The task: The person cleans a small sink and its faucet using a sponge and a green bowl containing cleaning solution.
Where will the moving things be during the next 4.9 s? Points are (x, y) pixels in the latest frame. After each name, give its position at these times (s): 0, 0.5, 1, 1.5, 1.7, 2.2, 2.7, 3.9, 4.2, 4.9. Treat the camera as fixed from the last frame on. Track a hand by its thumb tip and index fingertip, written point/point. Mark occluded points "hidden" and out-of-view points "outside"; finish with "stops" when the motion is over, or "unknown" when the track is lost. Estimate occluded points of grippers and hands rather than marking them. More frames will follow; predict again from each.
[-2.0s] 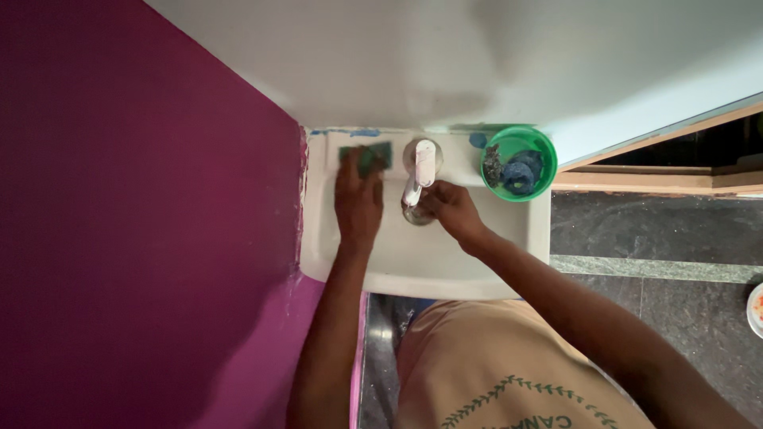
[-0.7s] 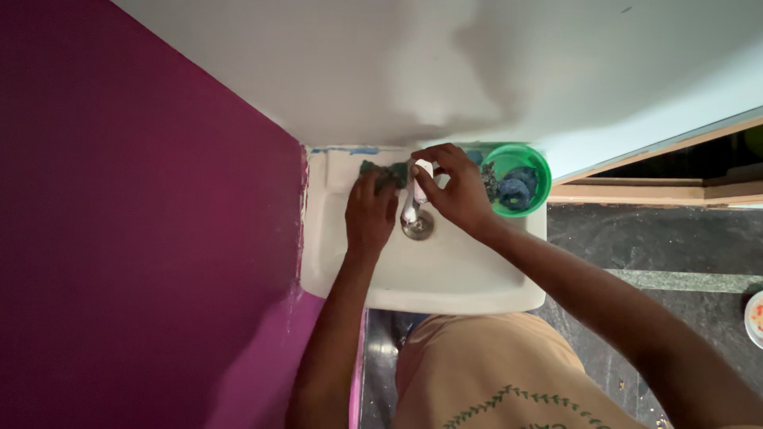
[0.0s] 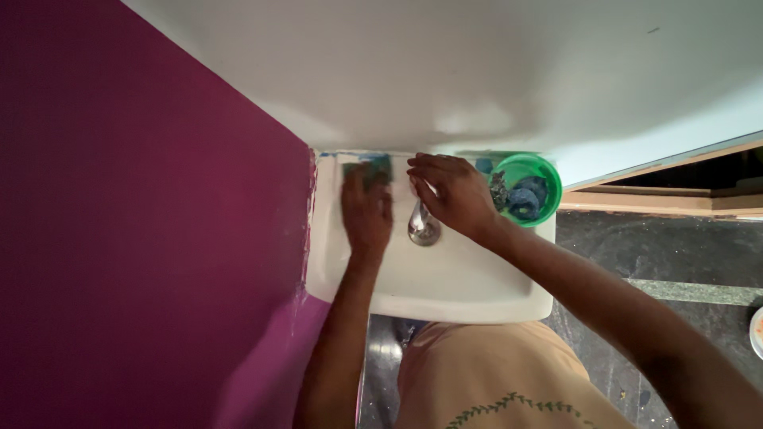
green scouring sponge: (367, 172) (369, 175) (354, 176) (334, 173) (336, 186) (430, 223) (524, 167) (528, 171) (505, 170) (470, 174)
green plastic bowl with scrubbers: (525, 189) (525, 189) (525, 189) (525, 189) (525, 189) (525, 189) (525, 189) (488, 231) (403, 243) (364, 173)
left hand: (390, 193)/(385, 173) (382, 192)/(379, 179) (372, 194)/(361, 173) (343, 193)/(337, 171) (340, 209)/(342, 184) (433, 235)/(431, 221) (438, 237)/(440, 228) (458, 238)/(449, 230) (384, 260)/(379, 256) (339, 203)/(344, 188)
right hand: (415, 179)/(411, 172) (414, 178)/(411, 173) (431, 184)/(434, 152) (451, 203)/(448, 194) (434, 224)/(429, 221) (440, 224)/(435, 216) (548, 179)/(544, 163) (533, 160)/(528, 158) (504, 171)/(511, 154) (493, 197)/(461, 170)

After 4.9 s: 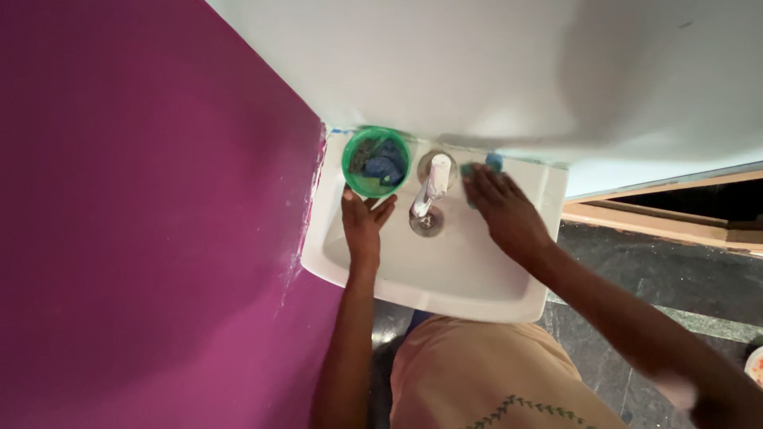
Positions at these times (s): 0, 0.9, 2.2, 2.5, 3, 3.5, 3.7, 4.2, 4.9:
green scouring sponge: (479, 180) (467, 174) (523, 178) (535, 185) (544, 189) (543, 194) (536, 184) (535, 235) (509, 270)
left hand: (348, 190)/(355, 178) (412, 224)/(409, 205) (457, 223)/(456, 210) (463, 221)/(454, 199) (462, 223)/(451, 199) (457, 221)/(447, 201) (457, 222)/(447, 204) (456, 226)/(449, 212) (444, 240)/(435, 225)
right hand: (500, 206)/(472, 175) (470, 205)/(458, 171) (510, 213)/(511, 177) (523, 215)/(522, 180) (532, 222)/(527, 186) (531, 230)/(528, 195) (525, 221)/(524, 188) (532, 271)/(518, 243) (521, 291)/(515, 287)

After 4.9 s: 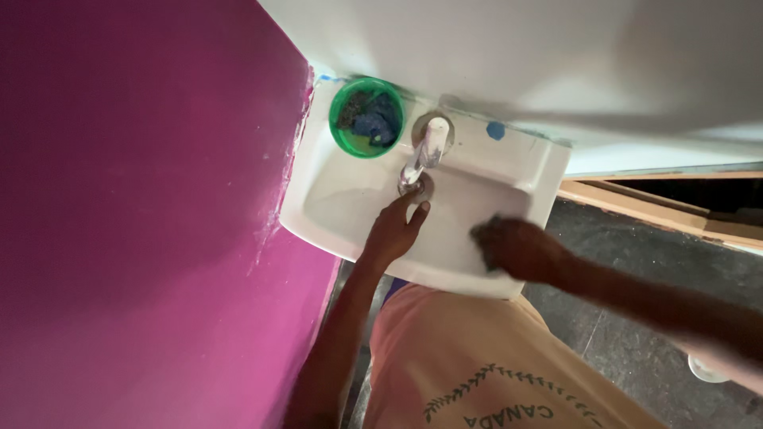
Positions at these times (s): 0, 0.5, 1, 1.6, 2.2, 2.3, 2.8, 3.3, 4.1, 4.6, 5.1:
green scouring sponge: (489, 240) (488, 226) (477, 258) (481, 262) (429, 270) (414, 270) (427, 271) (429, 270) (395, 258) (409, 257) (411, 260)
left hand: (427, 206)/(418, 190) (431, 209)/(419, 192) (428, 210)/(415, 196) (426, 215)/(410, 200) (428, 213)/(418, 197) (429, 214)/(419, 198) (434, 227)/(435, 215) (431, 281)/(435, 270) (403, 270)/(402, 257) (414, 270)/(416, 261) (412, 271)/(409, 255)
right hand: (498, 260)/(493, 256) (491, 252)/(479, 228) (489, 274)/(464, 261) (485, 278)/(466, 259) (433, 282)/(412, 258) (422, 281)/(402, 258) (424, 282)/(416, 257) (471, 231)/(463, 220) (475, 222)/(473, 216) (463, 224)/(461, 217) (448, 226)/(446, 219)

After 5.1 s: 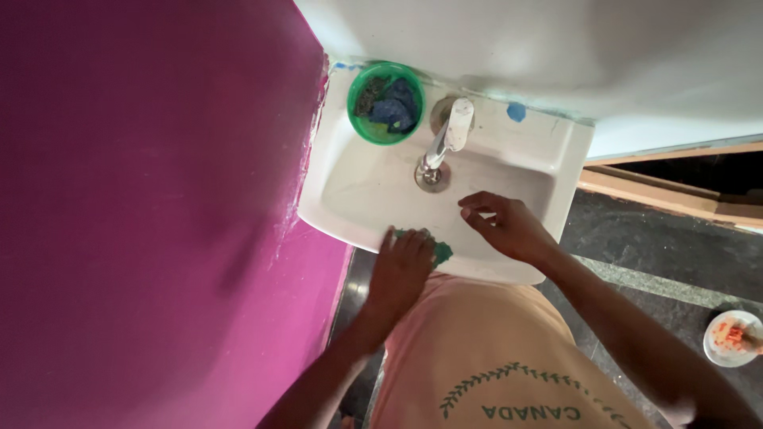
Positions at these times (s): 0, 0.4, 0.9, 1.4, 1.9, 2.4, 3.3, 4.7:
green scouring sponge: (426, 247) (414, 241) (363, 222) (345, 207) (374, 215) (378, 211) hidden (420, 172)
green plastic bowl with scrubbers: (386, 104) (386, 104) (386, 104) (386, 104) (386, 104) (392, 109) (381, 135) (537, 147)
left hand: (427, 258)/(424, 241) (413, 249)/(411, 235) (371, 232)/(359, 212) (359, 222)/(344, 200) (399, 225)/(379, 207) (407, 223)/(381, 201) (411, 201)/(401, 165) (431, 191)/(429, 165)
right hand: (467, 213)/(464, 206) (468, 213)/(465, 206) (459, 216)/(454, 211) (452, 220)/(447, 212) (442, 218)/(436, 208) (428, 127)/(417, 106) (427, 118)/(420, 93) (568, 155)/(592, 130)

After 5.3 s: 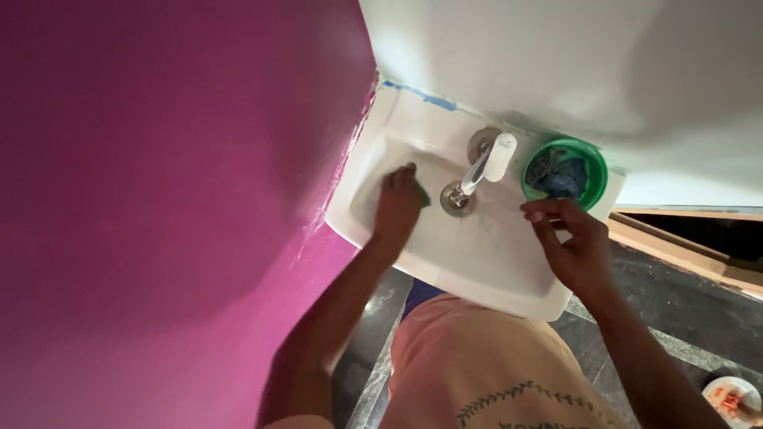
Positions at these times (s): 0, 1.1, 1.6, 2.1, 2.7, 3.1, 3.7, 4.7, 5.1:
green scouring sponge: (414, 191) (383, 152) (386, 132) (396, 126) (403, 120) (420, 123) (440, 137) (440, 128) (456, 133)
left hand: (416, 197)/(408, 177) (404, 182)/(381, 142) (406, 149)/(377, 112) (408, 153)/(396, 120) (404, 137)/(404, 117) (418, 142)/(423, 123) (438, 160)/(444, 141) (442, 148)/(442, 126) (450, 157)/(460, 138)
right hand: (535, 214)/(531, 208) (502, 239)/(495, 231) (505, 238)/(497, 230) (507, 237)/(499, 231) (506, 249)/(496, 241) (507, 253)/(496, 246) stops

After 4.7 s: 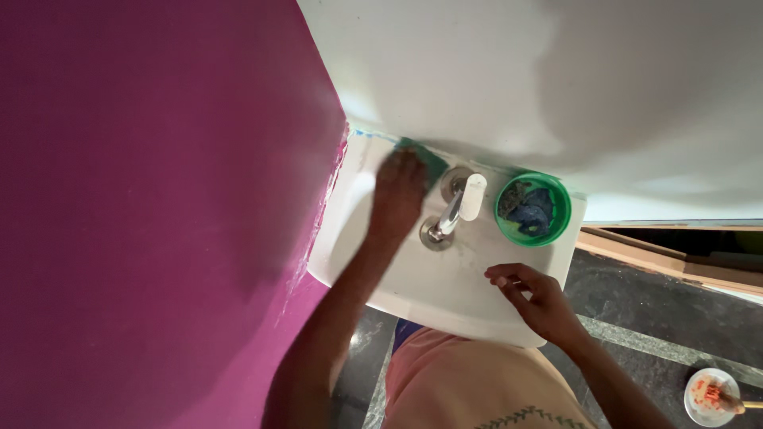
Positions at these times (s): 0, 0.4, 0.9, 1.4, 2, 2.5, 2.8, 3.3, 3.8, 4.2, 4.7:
green scouring sponge: (421, 163) (437, 167) (433, 181) (390, 172) (373, 156) (360, 184) (363, 172) (352, 185) (340, 203) (339, 215) (342, 245)
left hand: (426, 182)/(423, 161) (434, 190)/(441, 171) (426, 206)/(434, 185) (388, 187)/(388, 161) (380, 177)/(370, 151) (365, 198)/(362, 187) (363, 190)/(355, 174) (357, 223)/(349, 220) (328, 244)/(331, 225) (326, 245)/(320, 218) (326, 228)/(327, 209)
right hand: (500, 281)/(492, 274) (501, 281)/(492, 274) (502, 276)/(491, 269) (473, 271)/(462, 264) (459, 272)/(450, 266) (451, 272)/(442, 267) (447, 276)/(438, 269) (373, 250)/(366, 227) (338, 229)/(341, 200) (330, 258)/(320, 221) (329, 292)/(320, 246)

